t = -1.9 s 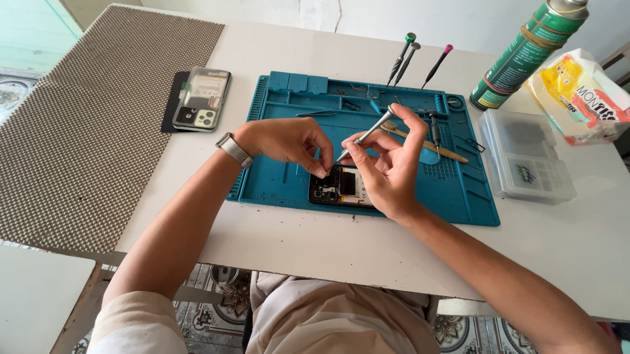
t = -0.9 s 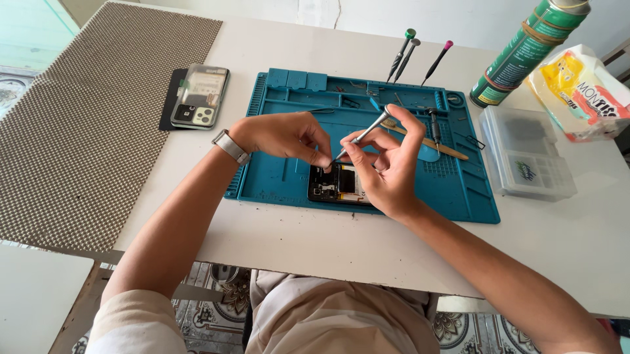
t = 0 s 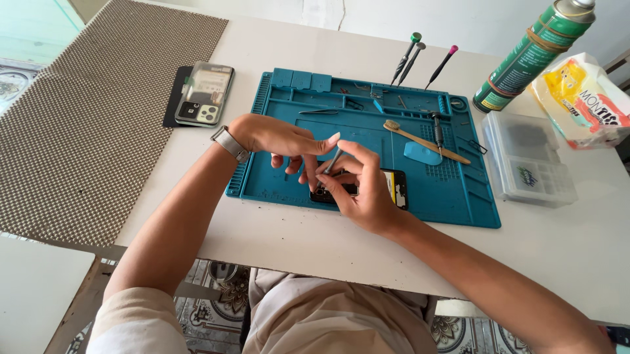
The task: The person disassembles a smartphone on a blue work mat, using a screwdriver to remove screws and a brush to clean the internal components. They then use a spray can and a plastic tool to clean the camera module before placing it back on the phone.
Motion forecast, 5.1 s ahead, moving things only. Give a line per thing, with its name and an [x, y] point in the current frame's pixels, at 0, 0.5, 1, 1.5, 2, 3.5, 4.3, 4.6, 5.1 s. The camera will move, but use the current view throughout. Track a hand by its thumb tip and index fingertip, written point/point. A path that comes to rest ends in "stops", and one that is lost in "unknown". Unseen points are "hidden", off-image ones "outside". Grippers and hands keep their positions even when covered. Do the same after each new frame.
silver precision screwdriver: [330, 167] [324, 171] [320, 165] [320, 168] [319, 178] [318, 173] [370, 126] [388, 113] [382, 114]
left hand: [338, 145]/[309, 190] [333, 130]/[309, 177] [320, 108]/[303, 147] [321, 111]/[304, 147] [325, 114]/[305, 148] [326, 115]/[304, 148] [331, 125]/[294, 144] [333, 136]/[295, 146] [332, 140]/[301, 145]
right hand: [325, 177]/[342, 144] [319, 185]/[330, 153] [338, 178]/[330, 147] [346, 178]/[329, 149] [306, 206]/[312, 172] [325, 205]/[322, 162] [367, 129]/[392, 104] [386, 113]/[412, 92] [382, 114]/[409, 94]

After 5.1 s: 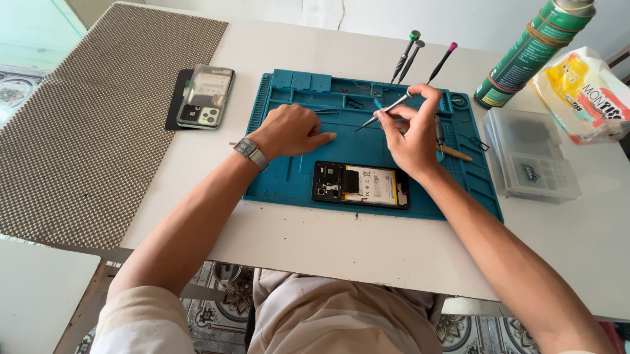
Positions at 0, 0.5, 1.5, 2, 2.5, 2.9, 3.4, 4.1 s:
silver precision screwdriver: [382, 112] [379, 113] [379, 115] [375, 117] [365, 133] [355, 148] [349, 157] [350, 168]
left hand: [332, 138]/[302, 144] [346, 143]/[346, 132] [345, 138]/[343, 137] [351, 117]/[346, 142] [349, 120]/[337, 174] [351, 133]/[333, 190] [349, 136]/[332, 193] [333, 94]/[328, 139]
right hand: [382, 112]/[409, 91] [378, 115]/[407, 94] [378, 116]/[407, 95] [374, 120]/[403, 96] [363, 138]/[385, 103] [353, 158]/[368, 120] [348, 167]/[358, 130] [357, 177]/[359, 152]

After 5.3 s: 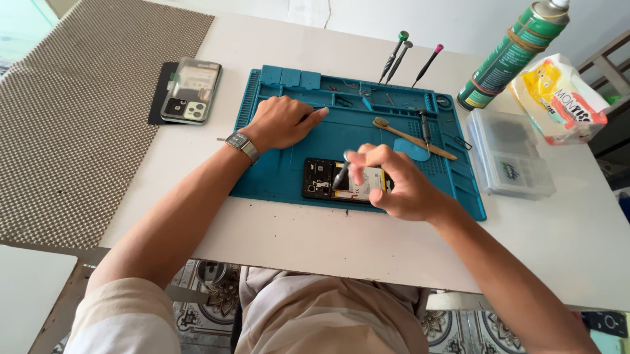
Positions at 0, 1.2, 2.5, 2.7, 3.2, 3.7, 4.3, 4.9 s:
silver precision screwdriver: [341, 174] [344, 172] [396, 141] stops
opened smartphone with pale camera module: [191, 91] [191, 91] [191, 91] [191, 91] [191, 91] [195, 88] [209, 84] [320, 133]
clear phone case: [191, 90] [191, 90] [191, 90] [191, 90] [191, 90] [195, 87] [209, 83] [320, 132]
left hand: [325, 113]/[297, 132] [325, 122]/[301, 131] [327, 125]/[305, 131] [336, 134]/[319, 138] [331, 128]/[314, 127] [227, 100]/[181, 78] [227, 92]/[193, 77] [317, 151]/[320, 119]
right hand: [372, 197]/[348, 166] [343, 190]/[354, 156] [366, 211]/[376, 168] [367, 210]/[375, 168] [364, 211]/[371, 167] stops

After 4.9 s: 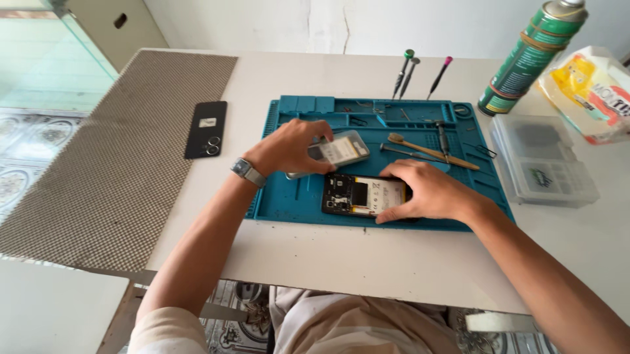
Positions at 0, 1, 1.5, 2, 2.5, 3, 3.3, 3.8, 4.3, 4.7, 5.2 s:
black phone back cover: [206, 130] [212, 132] [220, 122] [329, 131] [361, 181] [369, 191] [378, 196] stops
left hand: [329, 171]/[330, 141] [233, 125]/[205, 123] [237, 121]/[207, 102] [327, 152]/[323, 103] [355, 200]/[372, 155] [369, 215]/[380, 170] [340, 218]/[348, 171] [334, 218]/[337, 175] [336, 208]/[339, 168] [334, 211]/[339, 169] [335, 215]/[343, 169]
right hand: [379, 225]/[381, 182] [378, 227]/[384, 185] [380, 227]/[385, 184] [380, 226]/[386, 183] [387, 223]/[389, 164] [391, 218]/[386, 172] [402, 230]/[409, 182] [401, 235]/[406, 188] [392, 221]/[392, 175] [386, 220]/[382, 172] [388, 222]/[382, 177]

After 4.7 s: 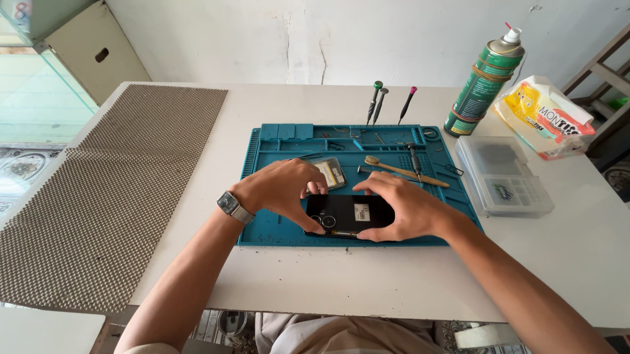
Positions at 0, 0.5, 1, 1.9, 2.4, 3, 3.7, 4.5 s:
black smartphone: [351, 219] [352, 218] [349, 219] [346, 219] [346, 219] [369, 158] [377, 186] [362, 190]
black phone back cover: [351, 214] [352, 216] [349, 217] [347, 218] [348, 217] [370, 158] [377, 185] [365, 187]
left hand: [314, 234]/[318, 193] [316, 238]/[321, 193] [314, 241]/[314, 198] [311, 241]/[313, 200] [312, 245]/[314, 205] [355, 184]/[341, 184] [366, 194]/[351, 221] [377, 211]/[358, 195]
right hand: [364, 240]/[357, 194] [365, 242]/[358, 199] [364, 244]/[359, 201] [362, 248]/[353, 198] [358, 245]/[366, 209] [367, 180]/[381, 174] [387, 163]/[391, 185] [377, 171]/[366, 200]

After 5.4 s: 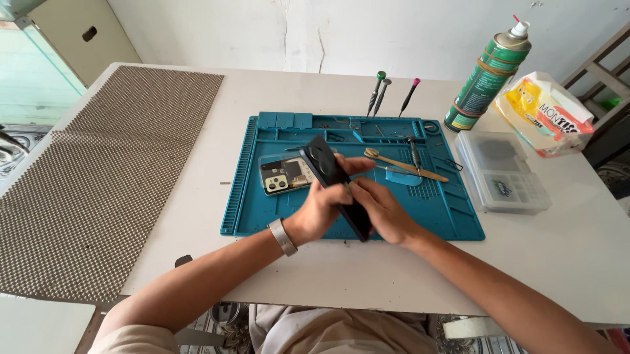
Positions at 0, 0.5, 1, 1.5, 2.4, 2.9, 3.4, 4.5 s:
black smartphone: [337, 187] [287, 146] [295, 140] [254, 128] [215, 138] stops
black phone back cover: [338, 185] [288, 145] hidden hidden hidden hidden hidden hidden
clear phone case: [299, 172] [299, 172] [299, 172] [299, 172] [299, 172] [304, 169] [300, 143] [235, 131]
wooden toothbrush: [407, 166] [407, 166] [407, 166] [407, 166] [402, 162] [402, 167] [402, 164] [407, 150]
left hand: [343, 195]/[351, 169] [290, 154]/[295, 127] [301, 158]/[294, 118] [273, 142]/[252, 112] [247, 119]/[210, 121] [295, 199]/[279, 165] [291, 171]/[276, 136] [283, 196]/[266, 164]
right hand: [354, 187]/[345, 198] [347, 195]/[349, 199] [339, 211]/[347, 210] [329, 220]/[333, 202] [395, 177]/[399, 161] [393, 168]/[397, 161] [392, 171]/[396, 166] [393, 151]/[400, 146]

